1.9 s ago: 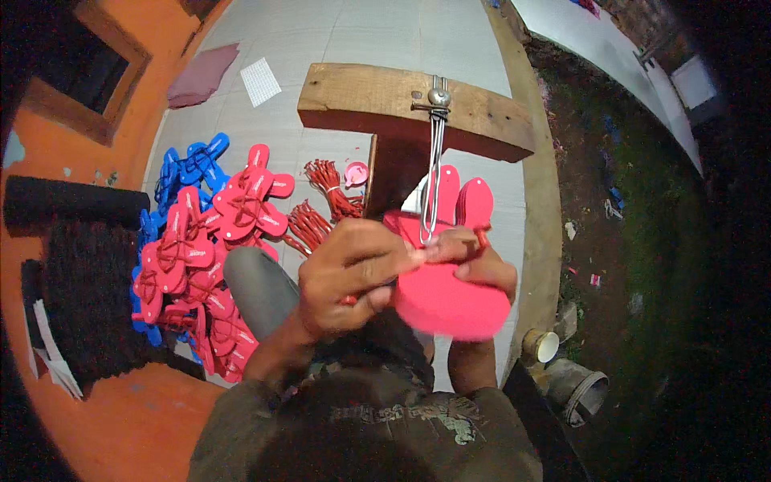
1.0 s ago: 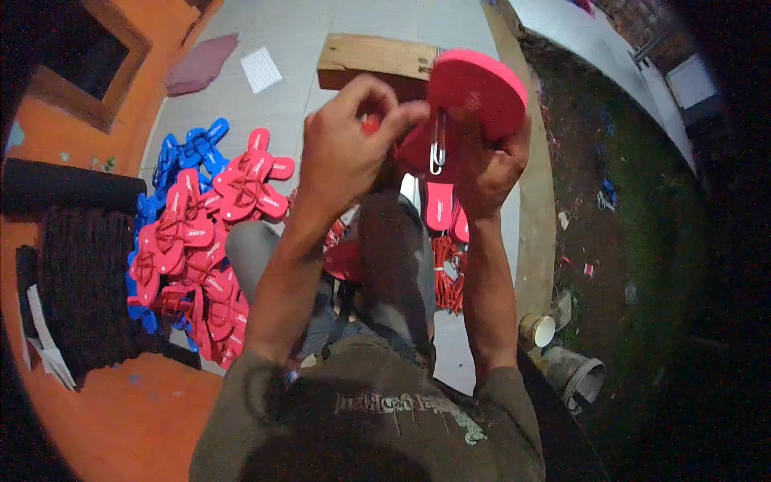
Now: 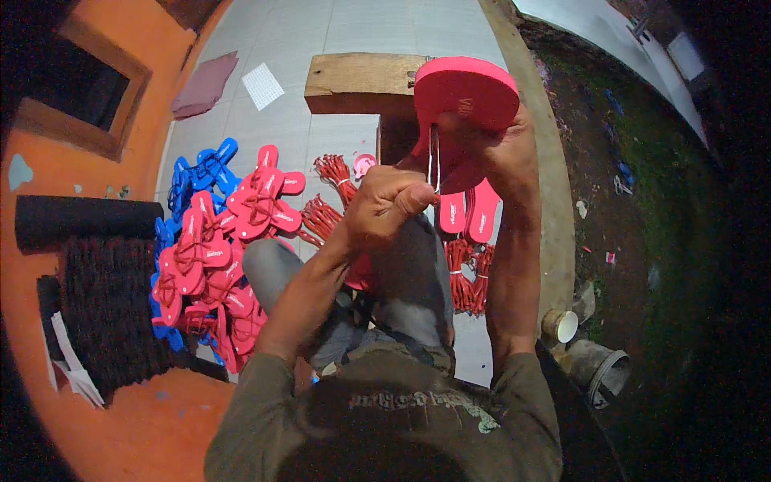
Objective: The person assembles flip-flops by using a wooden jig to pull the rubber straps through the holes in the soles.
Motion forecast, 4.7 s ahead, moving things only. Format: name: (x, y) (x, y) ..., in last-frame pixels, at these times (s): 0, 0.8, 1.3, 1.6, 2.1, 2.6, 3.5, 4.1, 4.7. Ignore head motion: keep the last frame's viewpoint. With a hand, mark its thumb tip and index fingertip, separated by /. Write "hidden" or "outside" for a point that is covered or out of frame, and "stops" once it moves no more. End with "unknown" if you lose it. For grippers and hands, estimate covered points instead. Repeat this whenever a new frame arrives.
pink flip-flop: (464, 114) (454, 115) (433, 214) (420, 203) (410, 237) (386, 217) (279, 242) (346, 201) (406, 260)
pink flip-flop: (360, 275) (360, 275) (360, 275) (360, 275) (360, 275) (360, 275) (410, 279) (427, 280) (423, 297)
left hand: (426, 189)/(413, 210) (432, 81)/(417, 78) (406, 200)/(403, 179) (423, 246)/(411, 224) (409, 296)/(399, 289) (319, 232)/(332, 218) (230, 234)/(230, 226) (270, 187)/(282, 177) (381, 232)/(383, 231)
right hand: (443, 120)/(446, 99) (461, 144)/(462, 114) (434, 223)/(445, 197) (432, 216)/(430, 209) (423, 230)/(425, 224) (447, 224)/(437, 211) (363, 239)/(370, 232) (482, 229)/(474, 228) (447, 287)/(454, 271)

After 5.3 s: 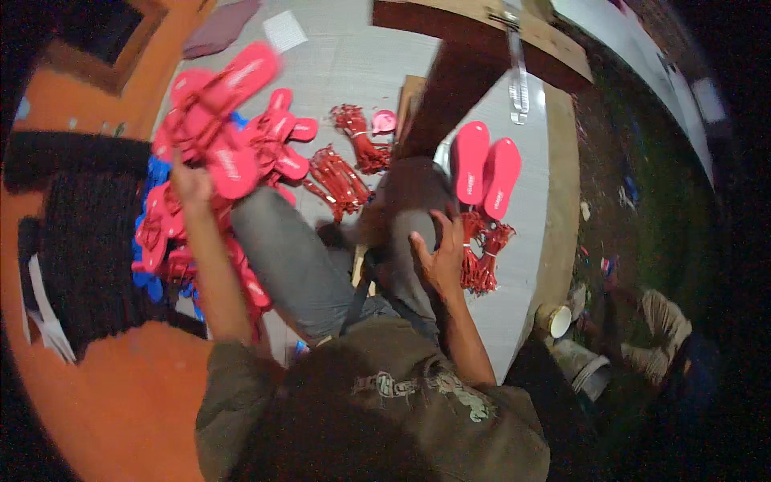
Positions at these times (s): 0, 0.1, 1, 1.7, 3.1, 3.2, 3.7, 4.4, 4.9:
pink flip-flop: (223, 100) (203, 114) (212, 133) stops
pink flip-flop sole: (501, 176) (501, 176) (432, 219) (495, 157) (486, 58) (486, 58) (486, 58) (486, 13) (461, 44)
pink flip-flop sole: (470, 161) (470, 161) (470, 161) hidden (445, 230) (433, 228) (486, 180) (511, 51) (494, 77)
left hand: (174, 145)/(184, 132) (170, 151)/(178, 144) (433, 192)/(424, 179) (478, 175)/(497, 148) (453, 201)/(433, 186) (443, 207)/(432, 193) (461, 191)/(477, 170) (487, 78)/(440, 29) (335, 169)/(328, 170)
right hand: (423, 231)/(437, 215) (435, 219)/(443, 209) (437, 244)/(471, 209) (523, 186)/(541, 162) (430, 265)/(470, 234) (448, 236)/(480, 207) (514, 209)/(521, 179) (533, 96)/(589, 77) (441, 207)/(456, 187)

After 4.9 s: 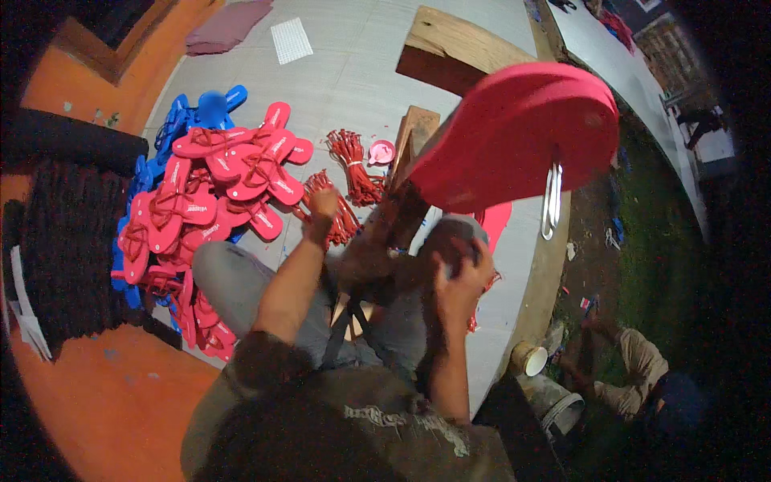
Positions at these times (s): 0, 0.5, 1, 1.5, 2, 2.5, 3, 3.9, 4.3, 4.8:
tied bundle of red straps: (354, 165) (373, 170) (399, 245) (372, 221) (379, 169) stops
red rubber strap: hidden hidden hidden hidden hidden hidden hidden (391, 283) (393, 385) (437, 323)
red rubber strap: hidden hidden hidden hidden hidden hidden hidden (386, 323) (349, 371) (360, 359)
left hand: (356, 190)/(350, 189) (382, 185)/(372, 185) (377, 253)/(379, 220) (384, 203)/(382, 196) (355, 174)/(341, 176) (365, 193)/(358, 191) (363, 180)/(367, 184) (386, 249)/(391, 236) (333, 368)/(327, 366) (415, 323)/(412, 313)
right hand: (452, 263)/(472, 248) (489, 281)/(503, 278) (397, 269)/(407, 248) (401, 289)/(420, 266) (392, 296)/(402, 279) (382, 299)/(394, 281) (384, 287)/(391, 275) (391, 239)/(390, 236) (426, 405)/(422, 399) (453, 286)/(444, 279)

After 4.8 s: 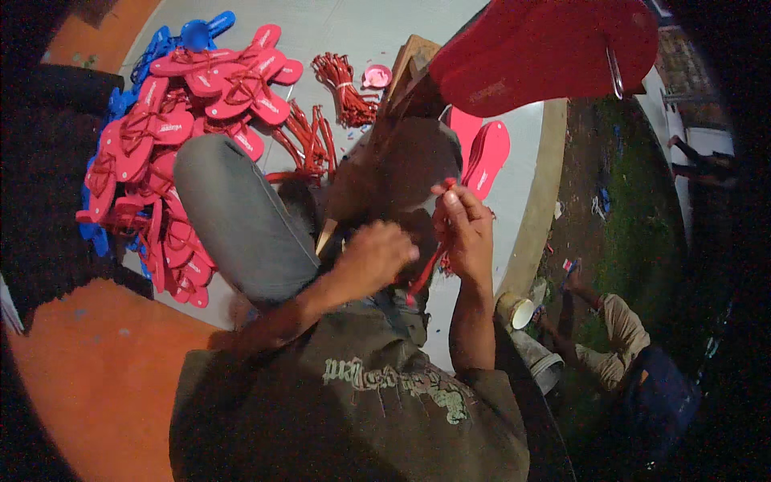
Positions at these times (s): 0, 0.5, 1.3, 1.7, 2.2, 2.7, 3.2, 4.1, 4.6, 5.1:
red rubber strap: (436, 241) (450, 197) (424, 183) (423, 175) (422, 179) (434, 195) (608, 107) (594, 101) (612, 98) (612, 98)
red rubber strap: (356, 297) (366, 283) stops
left hand: (409, 245)/(402, 235) (434, 229)/(419, 230) (413, 180)/(403, 197) (413, 181)/(405, 197) (410, 177)/(406, 195) (415, 225)/(402, 217) (395, 175)/(384, 173) (391, 167)/(375, 168) (388, 180)/(374, 181) (591, 2)/outside
right hand: (452, 195)/(437, 189) (437, 217)/(441, 199) (450, 200)/(433, 194) (445, 197)/(429, 187) (443, 193)/(428, 185) (472, 167)/(466, 155) (598, 118)/(581, 95) (588, 102)/(572, 108) (616, 60)/(633, 53) (616, 73)/(606, 56)

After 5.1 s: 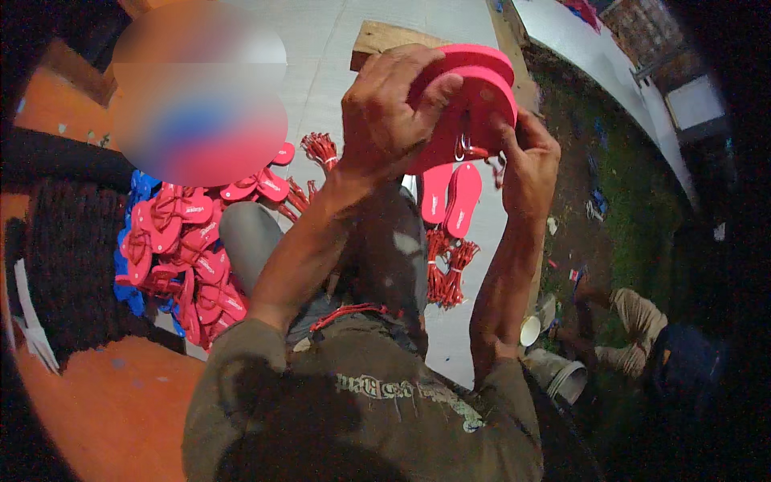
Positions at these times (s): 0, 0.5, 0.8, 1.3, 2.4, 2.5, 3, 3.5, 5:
pink flip-flop sole: (464, 118) (463, 120) (457, 126) (430, 255) (393, 187) (413, 207) (425, 261) (448, 235) (440, 101)
red rubber strap: (479, 153) (479, 153) (479, 153) (419, 291) (397, 269) hidden hidden hidden (432, 197)
left hand: (448, 84)/(436, 68) (468, 87)/(458, 83) (472, 76)/(467, 82) (432, 233)/(418, 208) (402, 173)/(393, 150) (418, 203)/(418, 177) (440, 191)/(453, 176) (444, 155)/(441, 113) (386, 68)/(390, 75)
right hand: (500, 119)/(498, 104) (498, 107)/(489, 100) (493, 101)/(489, 97) (434, 249)/(438, 218) (415, 213)/(426, 188) (428, 211)/(439, 182) (471, 201)/(474, 174) (487, 161)/(486, 168) (493, 176)/(482, 168)

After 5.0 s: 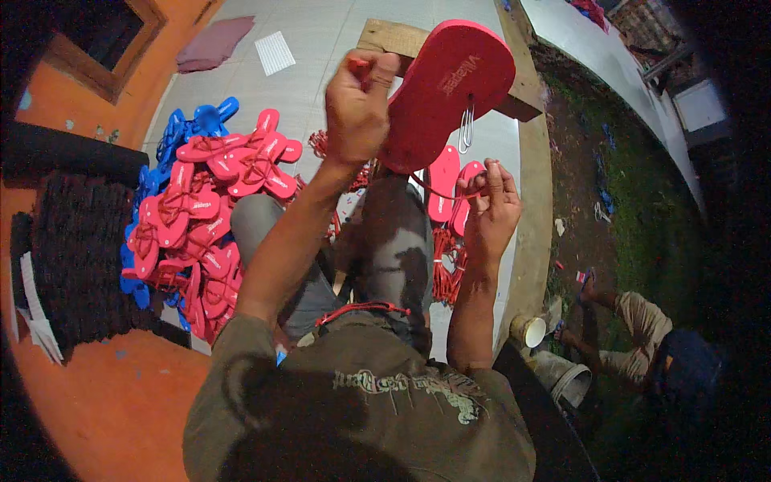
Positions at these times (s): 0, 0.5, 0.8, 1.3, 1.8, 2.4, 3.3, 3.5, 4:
pink flip-flop sole: (443, 96) (461, 92) (463, 97) (459, 99) (469, 104) (456, 111) (475, 86) (477, 96) (498, 82)
red rubber strap: (434, 190) (464, 155) (458, 159) (458, 154) (455, 181) (428, 186) (463, 140) (452, 145) hidden
left hand: (386, 63)/(391, 70) (455, 60)/(441, 46) (483, 73)/(450, 57) (466, 59)/(452, 54) (462, 60)/(461, 63) (474, 69)/(455, 55) (477, 75)/(444, 59) (444, 91)/(442, 54) (460, 72)/(462, 55)
right hand: (496, 171)/(485, 162) (483, 163)/(462, 155) (470, 165)/(449, 162) (481, 145)/(458, 159) (506, 104)/(504, 96) (505, 89)/(478, 90) (492, 155)/(484, 118) (491, 120)/(498, 93) (496, 94)/(498, 73)

